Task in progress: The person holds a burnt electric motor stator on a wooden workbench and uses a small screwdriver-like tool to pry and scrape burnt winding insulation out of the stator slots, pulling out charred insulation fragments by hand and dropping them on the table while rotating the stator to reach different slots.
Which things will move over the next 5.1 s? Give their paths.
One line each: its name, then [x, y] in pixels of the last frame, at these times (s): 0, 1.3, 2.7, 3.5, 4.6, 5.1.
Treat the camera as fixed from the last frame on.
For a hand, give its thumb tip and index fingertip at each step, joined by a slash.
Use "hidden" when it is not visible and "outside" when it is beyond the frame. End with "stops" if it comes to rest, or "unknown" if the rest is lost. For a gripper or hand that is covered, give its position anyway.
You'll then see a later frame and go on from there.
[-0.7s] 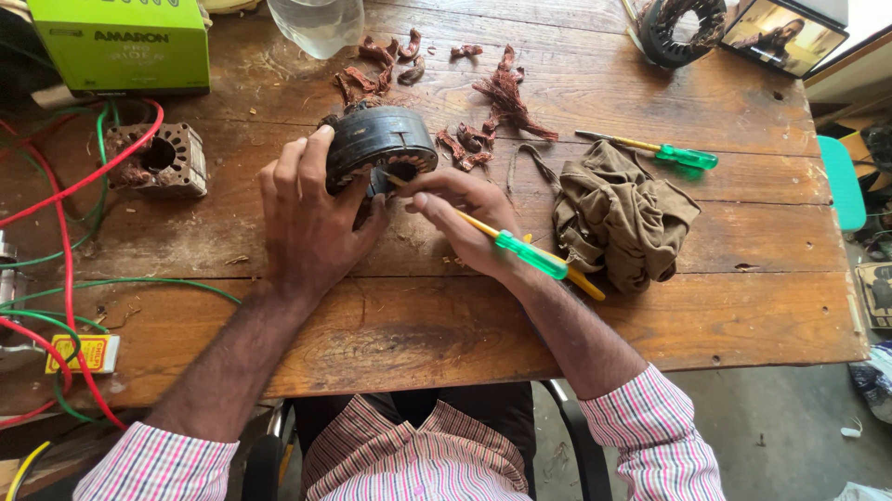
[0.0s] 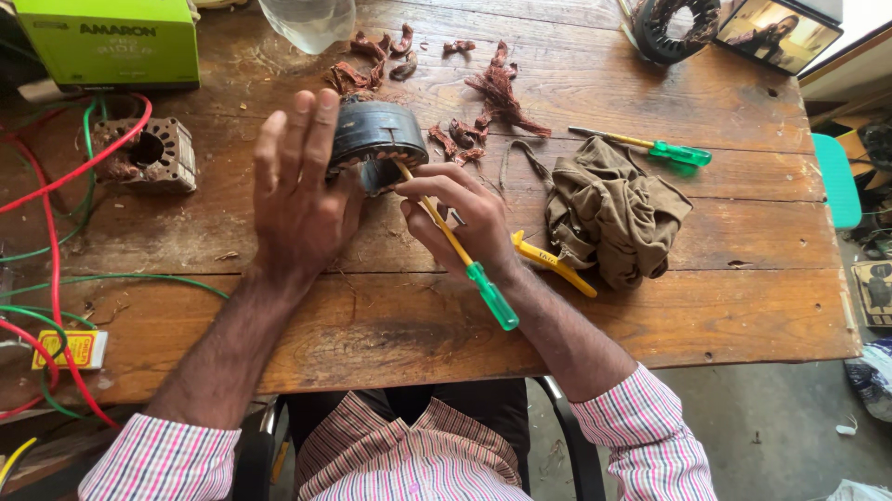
green-handled screwdriver: [470, 264] [444, 247] [475, 207] [479, 225] [492, 215] [486, 225]
left hand: [371, 170]/[354, 162] [370, 194]/[361, 155] [373, 204]/[363, 156] [369, 193]/[358, 155] [371, 181]/[357, 160] [375, 195]/[359, 166]
right hand: [409, 208]/[404, 186] [407, 223]/[404, 203] [428, 199]/[423, 194] [432, 207]/[413, 201] [437, 192]/[424, 197] [424, 201]/[416, 208]

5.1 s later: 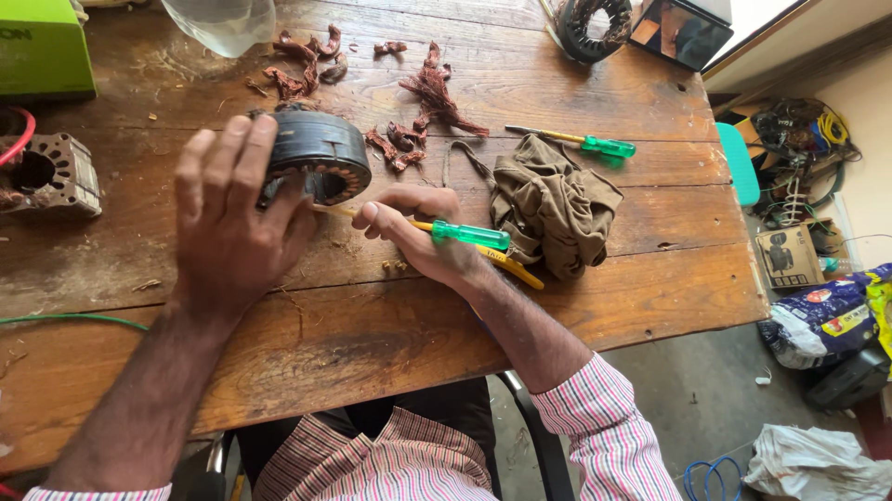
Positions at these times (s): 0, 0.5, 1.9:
right hand: [367, 208]/[359, 216] [380, 202]/[369, 215] [379, 198]/[372, 203]

